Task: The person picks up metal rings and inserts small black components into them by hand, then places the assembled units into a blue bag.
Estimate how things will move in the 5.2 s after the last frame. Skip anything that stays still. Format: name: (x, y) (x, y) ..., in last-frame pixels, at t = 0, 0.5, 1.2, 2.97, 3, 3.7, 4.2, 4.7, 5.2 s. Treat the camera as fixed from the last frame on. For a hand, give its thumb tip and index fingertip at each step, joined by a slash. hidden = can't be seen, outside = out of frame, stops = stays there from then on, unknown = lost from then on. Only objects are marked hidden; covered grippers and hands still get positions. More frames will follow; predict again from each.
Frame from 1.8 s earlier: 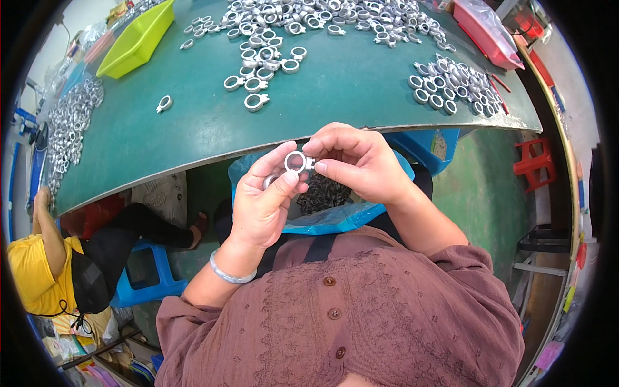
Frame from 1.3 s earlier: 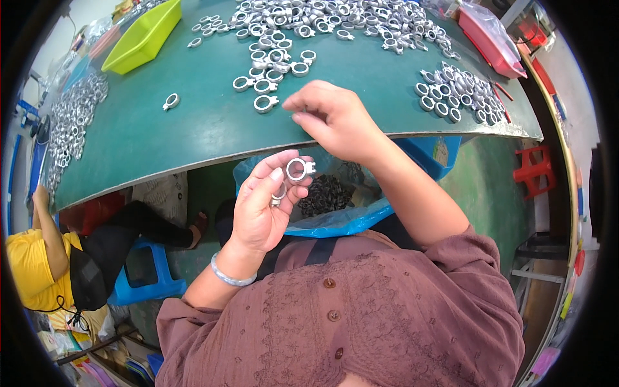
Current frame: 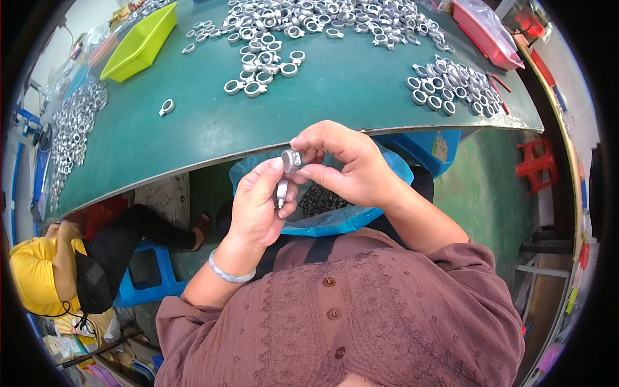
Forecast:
heap of silver metal rings: (295, 15) (295, 15) (295, 15) (294, 36) (293, 36) (293, 63) (280, 59) (290, 58) (290, 58)
silver metal ring: hidden hidden hidden hidden hidden (278, 128) (278, 128) (279, 125) (296, 163)
left hand: (274, 159)/(292, 166) (277, 162)/(293, 165) (274, 160)/(292, 150) (269, 25)/(260, 22) (269, 26)/(260, 23) (271, 42)/(261, 38) (244, 54)/(241, 52) (244, 144)/(241, 126) (279, 155)/(289, 151)
right hand: (308, 169)/(297, 144) (305, 174)/(302, 158) (317, 171)/(311, 162) (281, 11)/(290, 7) (281, 12)/(290, 8) (288, 31)/(293, 26) (308, 39)/(304, 17) (286, 138)/(283, 113) (308, 168)/(301, 141)

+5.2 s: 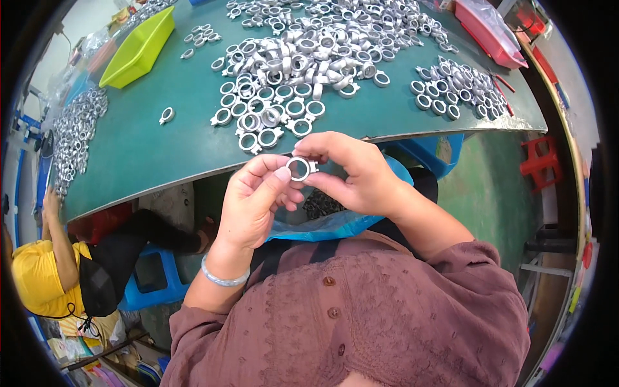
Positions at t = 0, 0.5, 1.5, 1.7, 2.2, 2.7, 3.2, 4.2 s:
silver metal ring: (299, 168) (304, 179) (309, 181) (308, 178) (298, 184) (297, 204) (285, 188) (295, 208)
silver metal ring: (302, 127) (302, 127) (302, 127) (302, 127) (302, 127) (305, 150) (308, 168) (312, 175)
left hand: (281, 165)/(291, 161) (295, 173)/(309, 171) (305, 182)/(306, 162) (315, 194)/(293, 148) (298, 192)/(303, 161) (300, 173)/(303, 155) (311, 182)/(304, 151) (302, 178)/(308, 164)
right hand: (311, 178)/(303, 152) (320, 186)/(317, 166) (329, 182)/(320, 165) (330, 186)/(322, 165) (331, 163)/(328, 148) (316, 164)/(318, 156) (325, 181)/(323, 162) (330, 174)/(323, 165)

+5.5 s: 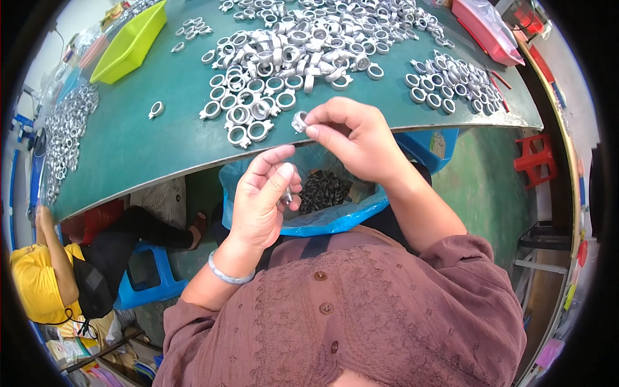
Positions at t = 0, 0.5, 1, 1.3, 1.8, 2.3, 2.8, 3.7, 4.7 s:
silver metal ring: (286, 197) (286, 201) (284, 199) (282, 198) (274, 194) (282, 198) hidden hidden hidden
silver metal ring: (301, 121) (300, 162) (304, 173) (305, 170) (304, 172) (305, 179) hidden hidden hidden
silver metal ring: (285, 100) (285, 100) (285, 100) (285, 100) (285, 100) (285, 100) (284, 101) (296, 158) (302, 168)
left hand: (286, 165)/(292, 153) (290, 164)/(296, 148) (290, 167)/(294, 161) (274, 159)/(296, 162) (309, 186)/(292, 153) (307, 194)/(302, 172) (302, 188)/(295, 172) (306, 175)/(304, 157) (297, 180)/(300, 154)
right hand: (312, 131)/(310, 126) (313, 172)/(307, 168) (317, 170)/(307, 160) (321, 164)/(309, 159) (324, 173)/(311, 155) (319, 128)/(310, 116) (301, 111)/(292, 98) (312, 170)/(306, 163) (318, 171)/(311, 154)

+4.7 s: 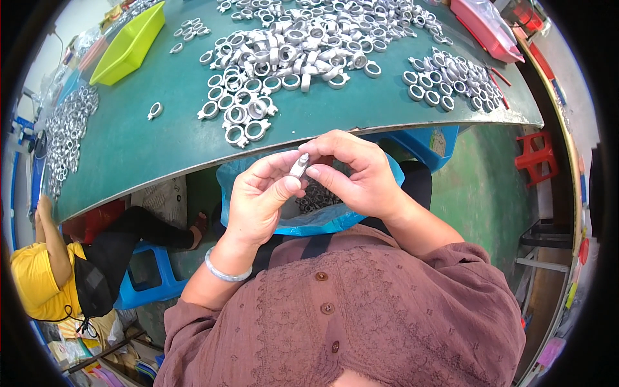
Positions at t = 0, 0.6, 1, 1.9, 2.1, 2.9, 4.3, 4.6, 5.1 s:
silver metal ring: (299, 166) (299, 168) (294, 167) (289, 175) (286, 177) (267, 198) (281, 202) (292, 197) (295, 197)
silver metal ring: (253, 130) (253, 130) (253, 130) (253, 130) (253, 130) (270, 153) (298, 157) (311, 152) (316, 153)
left hand: (294, 179)/(297, 153) (294, 179)/(298, 151) (300, 184)/(286, 142) (301, 190)/(276, 141) (300, 191)/(273, 142) (261, 161)/(270, 161) (280, 161)/(298, 163) (293, 157)/(310, 154) (295, 155)/(313, 160)
right hand: (315, 170)/(307, 152) (315, 175)/(306, 157) (313, 176)/(307, 157) (318, 157)/(308, 146) (303, 137)/(296, 128) (292, 163)/(286, 159) (310, 142)/(303, 140) (322, 134)/(313, 132) (328, 135)/(320, 138)

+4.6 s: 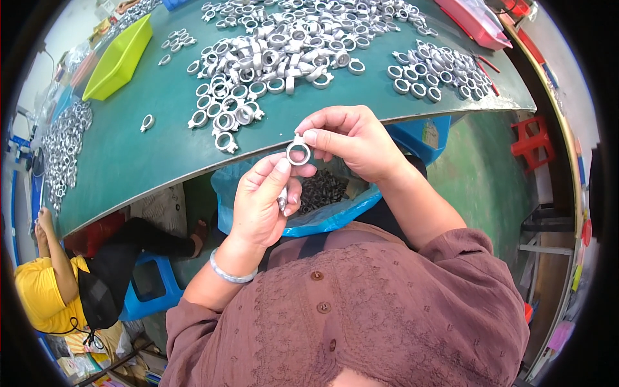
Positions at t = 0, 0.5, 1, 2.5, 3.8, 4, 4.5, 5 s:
silver metal ring: (282, 198) (285, 199) (280, 198) (281, 190) (284, 195) (284, 197) (294, 187) (292, 192)
silver metal ring: (356, 66) (356, 66) (356, 66) (356, 66) (356, 66) (358, 67) (295, 157) (289, 164)
left hand: (281, 159)/(298, 155) (283, 157)/(301, 161) (275, 156)/(298, 159) (281, 148)/(295, 158) (278, 173)/(290, 172) (279, 174)/(291, 173) (279, 153)/(304, 155) (269, 157)/(304, 155)
right hand: (307, 134)/(299, 134) (314, 135)/(306, 139) (313, 136)/(305, 143) (320, 152)/(314, 148) (382, 67)/(388, 55) (354, 75)/(365, 66) (301, 169)/(304, 150) (307, 176)/(303, 151)

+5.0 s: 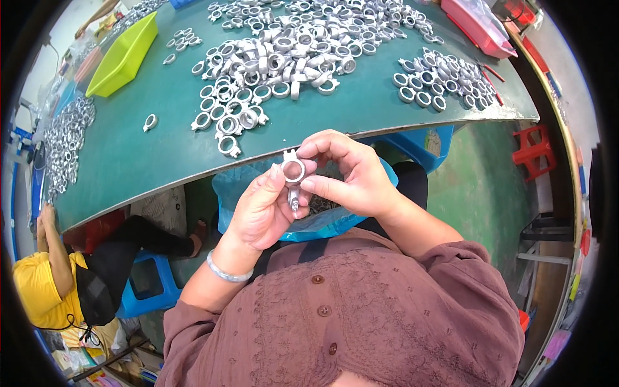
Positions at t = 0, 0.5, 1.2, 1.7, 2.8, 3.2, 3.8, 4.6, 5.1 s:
silver metal ring: (294, 198) (289, 207) (271, 193) (274, 196) (279, 208) (265, 184) (265, 194) (266, 195) (266, 200)
silver metal ring: (292, 170) (294, 178) (290, 182) (296, 185) hidden hidden (269, 186) (270, 190) (267, 192)
silver metal ring: (295, 90) (295, 90) (295, 90) (295, 90) (299, 104) (296, 159) (291, 169) (293, 176) (294, 176)
left hand: (273, 162)/(307, 161) (275, 179)/(303, 173) (306, 192)/(294, 165) (306, 196)/(291, 171) (283, 168)/(294, 163) (295, 174)/(291, 161) (302, 181)/(279, 153) (302, 186)/(282, 150) (300, 191)/(272, 144)
right hand: (309, 183)/(307, 158) (311, 183)/(299, 162) (316, 188)/(304, 170) (312, 181)/(302, 170) (306, 105)/(306, 95) (311, 162)/(305, 147) (308, 181)/(304, 160) (314, 178)/(308, 168) (316, 180)/(306, 155)

